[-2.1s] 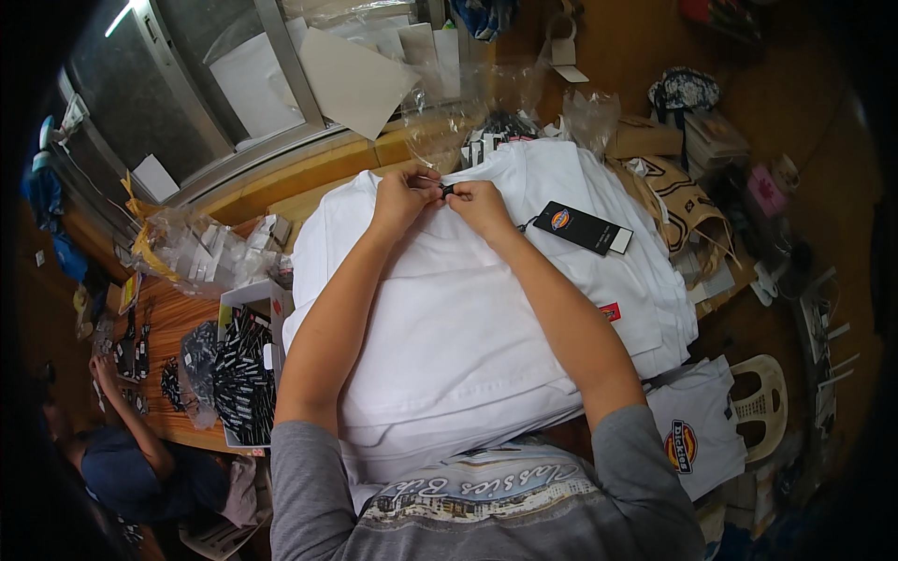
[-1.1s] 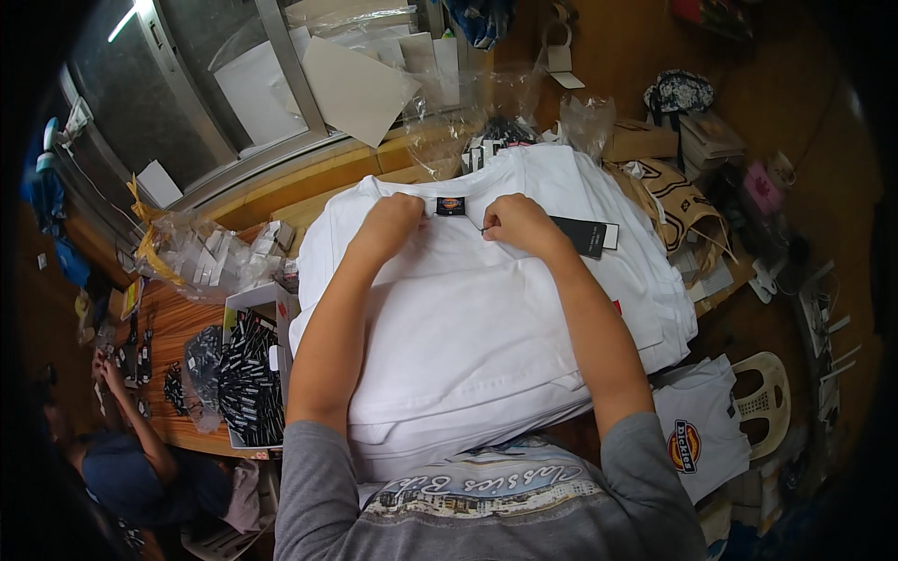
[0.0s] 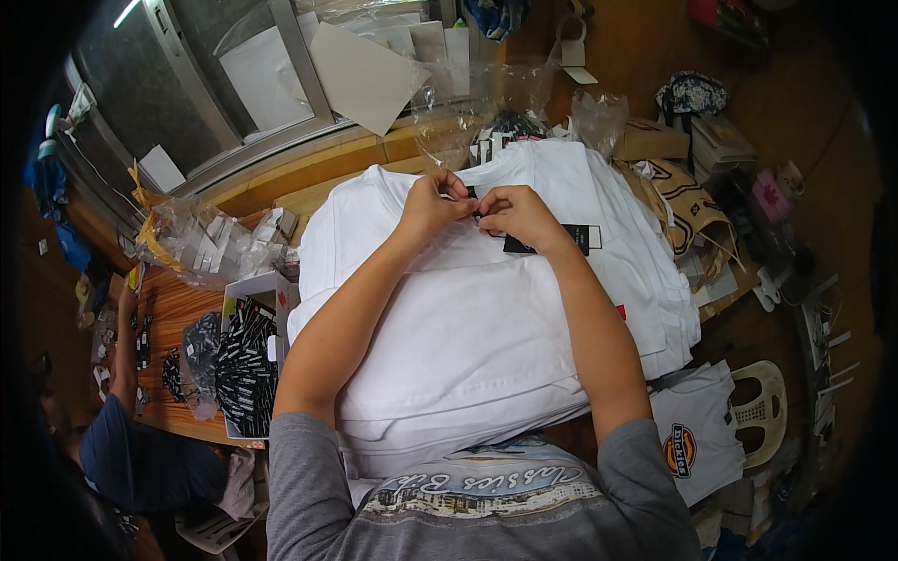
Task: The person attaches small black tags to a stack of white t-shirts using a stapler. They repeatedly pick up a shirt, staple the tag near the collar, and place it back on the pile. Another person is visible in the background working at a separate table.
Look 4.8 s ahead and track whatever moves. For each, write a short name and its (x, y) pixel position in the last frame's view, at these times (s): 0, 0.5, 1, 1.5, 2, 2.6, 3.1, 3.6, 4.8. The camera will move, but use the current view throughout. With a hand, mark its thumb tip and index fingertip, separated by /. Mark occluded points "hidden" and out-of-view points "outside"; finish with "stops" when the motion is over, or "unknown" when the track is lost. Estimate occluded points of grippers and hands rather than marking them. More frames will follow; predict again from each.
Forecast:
white t-shirt: (470, 258) (470, 260) (469, 263) (458, 248) (441, 241) (478, 312) (461, 314) stops
left hand: (473, 202)/(461, 197) (474, 202)/(457, 196) (468, 227)/(462, 204) (318, 213)/(322, 212) (269, 191)/(263, 185) (318, 367)/(311, 338) (227, 321)/(232, 308) (240, 292)/(242, 287) (428, 210)/(436, 212)
right hand: (483, 223)/(484, 216) (480, 222)/(483, 216) (478, 235)/(474, 226) (595, 158)/(602, 161) (595, 162)/(602, 157) (699, 280)/(688, 271) (450, 218)/(434, 209) (316, 288)/(316, 287) (567, 194)/(543, 177)

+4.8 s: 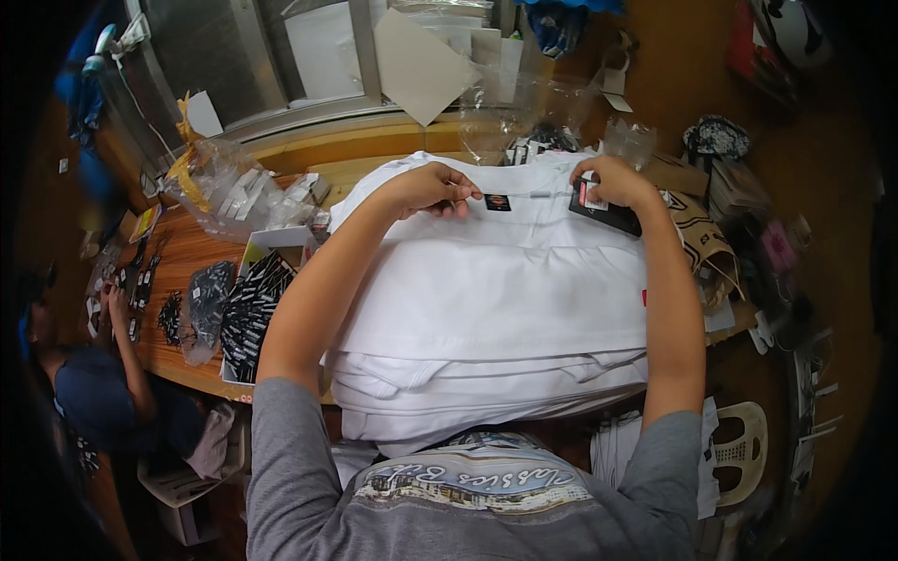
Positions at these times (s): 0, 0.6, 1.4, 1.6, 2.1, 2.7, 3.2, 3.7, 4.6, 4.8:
black hang tag with string: (606, 210) (613, 227) (611, 228) (609, 227) (611, 226) (612, 227) (601, 227) (586, 229) stops
left hand: (469, 192)/(475, 196) (503, 192)/(491, 182) (486, 193)/(478, 185) (485, 190)/(475, 185) (483, 187)/(480, 183) (458, 183)/(457, 177) (485, 184)/(485, 187) (509, 186)/(507, 186) stops
right hand: (593, 201)/(574, 183) (524, 191)/(524, 186) (507, 182)/(510, 181) (501, 188)/(502, 188) (492, 195)/(497, 202) (517, 193)/(514, 194) (527, 211)/(528, 202) (527, 202)/(524, 201) stops

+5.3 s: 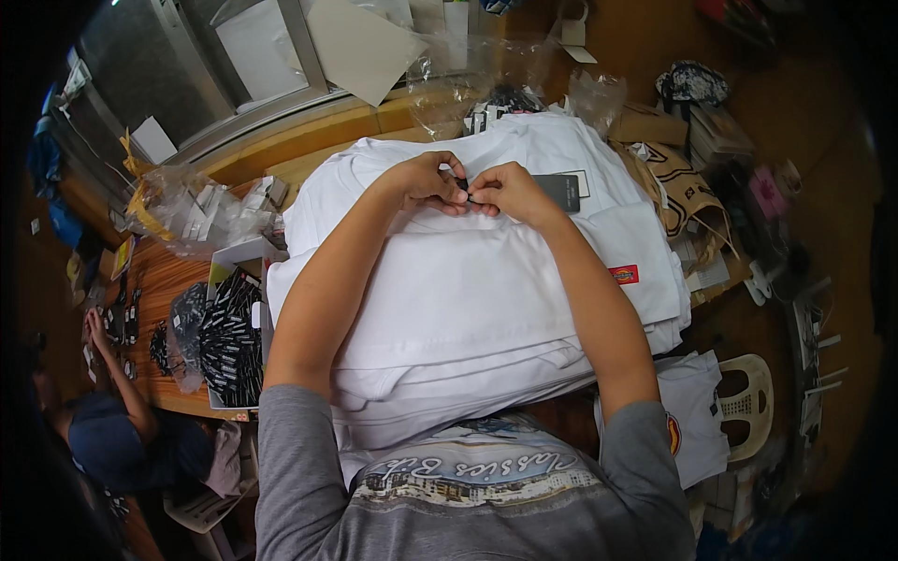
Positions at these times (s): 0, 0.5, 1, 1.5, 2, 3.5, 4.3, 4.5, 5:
white t-shirt: (463, 220) (445, 207) (438, 202) (441, 281) (442, 273) stops
white t-shirt: hidden hidden hidden (430, 195) (430, 195) (430, 195) (430, 195) (430, 195) (456, 203)
black hang tag with string: (556, 192) (536, 193) (546, 193) hidden hidden hidden hidden hidden hidden
black hang tag with string: hidden hidden hidden hidden hidden (216, 257) (449, 168) (484, 194) (535, 157)
left hand: (465, 198)/(462, 179) (335, 154)/(333, 151) (275, 187)/(272, 180) (265, 345)/(266, 330) (208, 285)/(215, 276) (198, 251)/(205, 248) (333, 157)/(336, 157) (452, 114)/(447, 108) (429, 170)/(429, 160)
right hand: (475, 197)/(471, 195) (584, 121)/(587, 123) (603, 110)/(605, 105) (689, 257)/(679, 251) (410, 142)/(392, 143) (228, 263)/(213, 234) (538, 102)/(515, 92) (475, 125)/(462, 102) (606, 35)/(603, 34)

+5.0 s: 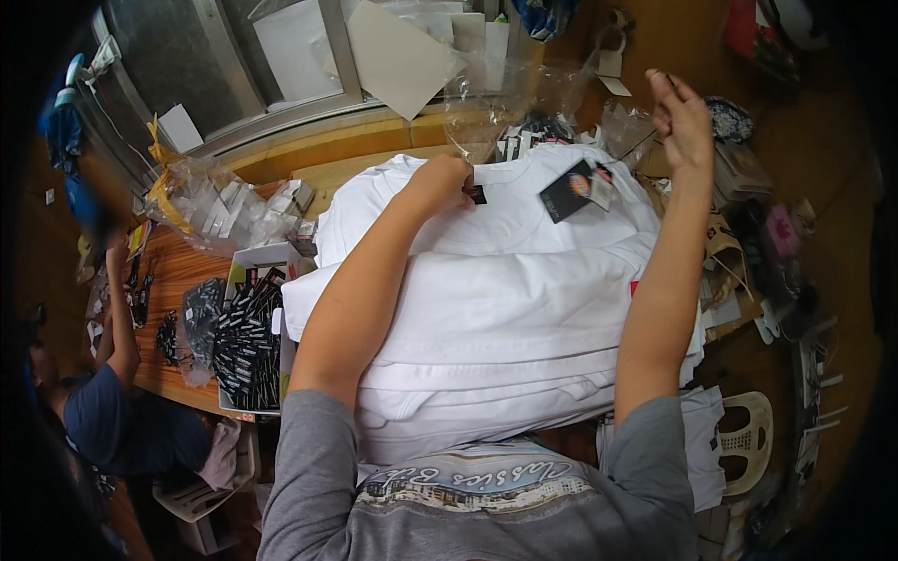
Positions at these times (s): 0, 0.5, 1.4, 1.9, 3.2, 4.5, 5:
black hang tag with string: (572, 191) (586, 208) (590, 213) (578, 189) (553, 222) (562, 210) (564, 212)
left hand: (465, 192)/(466, 182) (468, 184)/(466, 182) (457, 181)/(452, 176) (454, 176)/(454, 173) (429, 162)/(434, 155) (461, 131)/(460, 122) (489, 184)/(499, 175)
right hand: (651, 76)/(647, 74) (502, 165)/(505, 162) (498, 164)/(497, 162) (477, 175)/(479, 171) (486, 172)/(480, 180) (494, 206)/(497, 195) (507, 204)/(507, 192)

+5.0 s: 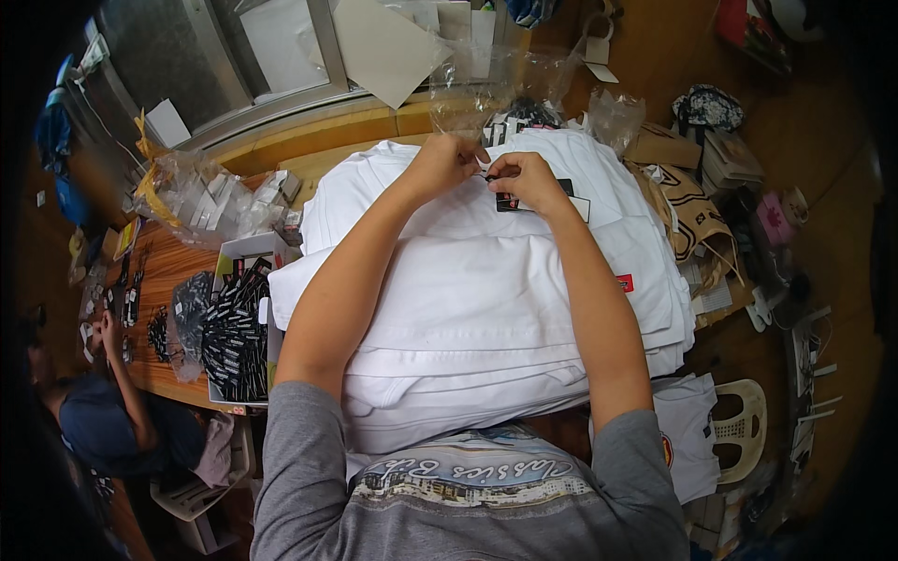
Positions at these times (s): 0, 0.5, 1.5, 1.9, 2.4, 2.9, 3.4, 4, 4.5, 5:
white t-shirt: (470, 215) (470, 215) (472, 221) (459, 210) (449, 207) (466, 235) (454, 253) (452, 267) (501, 265) (491, 265)
left hand: (473, 170)/(482, 160) (473, 172)/(478, 157) (476, 196)/(479, 166) (330, 168)/(338, 159) (272, 175)/(269, 164) (231, 259)/(237, 262) (243, 289)/(248, 288) (345, 158)/(341, 166) (342, 161)/(339, 152) (456, 198)/(459, 185)
right hand: (492, 189)/(492, 178) (491, 190)/(493, 179) (487, 205)/(485, 194) (597, 140)/(596, 140) (590, 130)/(602, 121) (673, 171)/(675, 155) (600, 262)/(566, 213) (612, 235)/(549, 212) (702, 234)/(698, 224) (711, 282)/(698, 268)

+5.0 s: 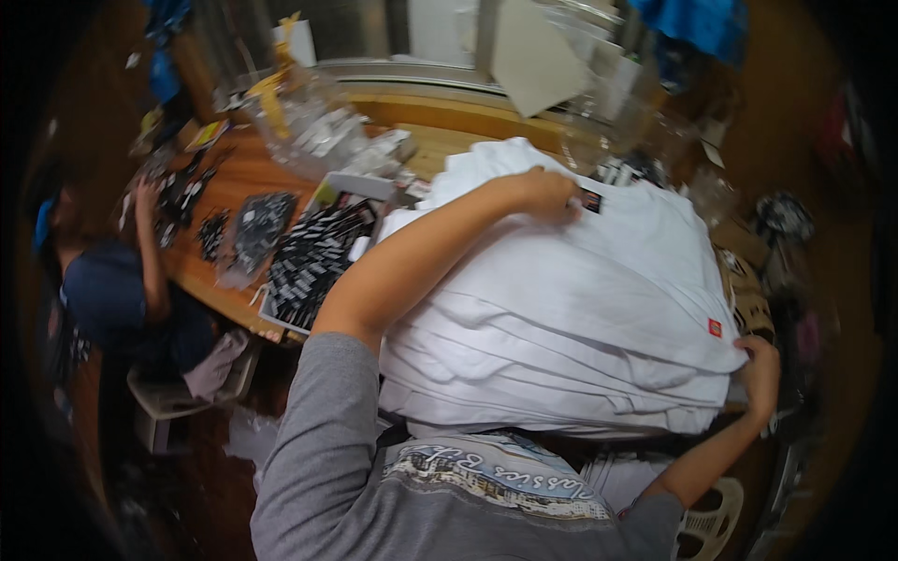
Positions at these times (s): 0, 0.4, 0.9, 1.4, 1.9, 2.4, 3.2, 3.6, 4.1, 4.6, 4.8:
white t-shirt: (596, 231) (578, 221) (578, 221) (578, 221) (578, 221) (586, 230) (582, 225) (575, 224) stops
black hang tag with string: hidden hidden (358, 165) (643, 160) (696, 257) (690, 257) (688, 256) (684, 256) (683, 257) (684, 263) (689, 258)
left hand: (572, 214)/(574, 204) (337, 203)/(327, 199) (339, 129)/(344, 131) (510, 122)/(501, 135) (614, 179)/(605, 175) (569, 189)/(569, 185) (567, 187)/(564, 177) (569, 186)/(568, 179) (566, 188)/(562, 181) (572, 190)/(570, 181) (585, 184)/(577, 180)
right hand: (750, 357)/(743, 342) (672, 249)/(659, 236) (404, 159)/(397, 77) (644, 154)/(632, 120) (607, 193)/(606, 179) (611, 191)/(613, 189) (584, 193)/(585, 186) (581, 195)/(580, 199) (584, 192)/(585, 200) (589, 193)/(595, 209) (597, 187)/(599, 196)

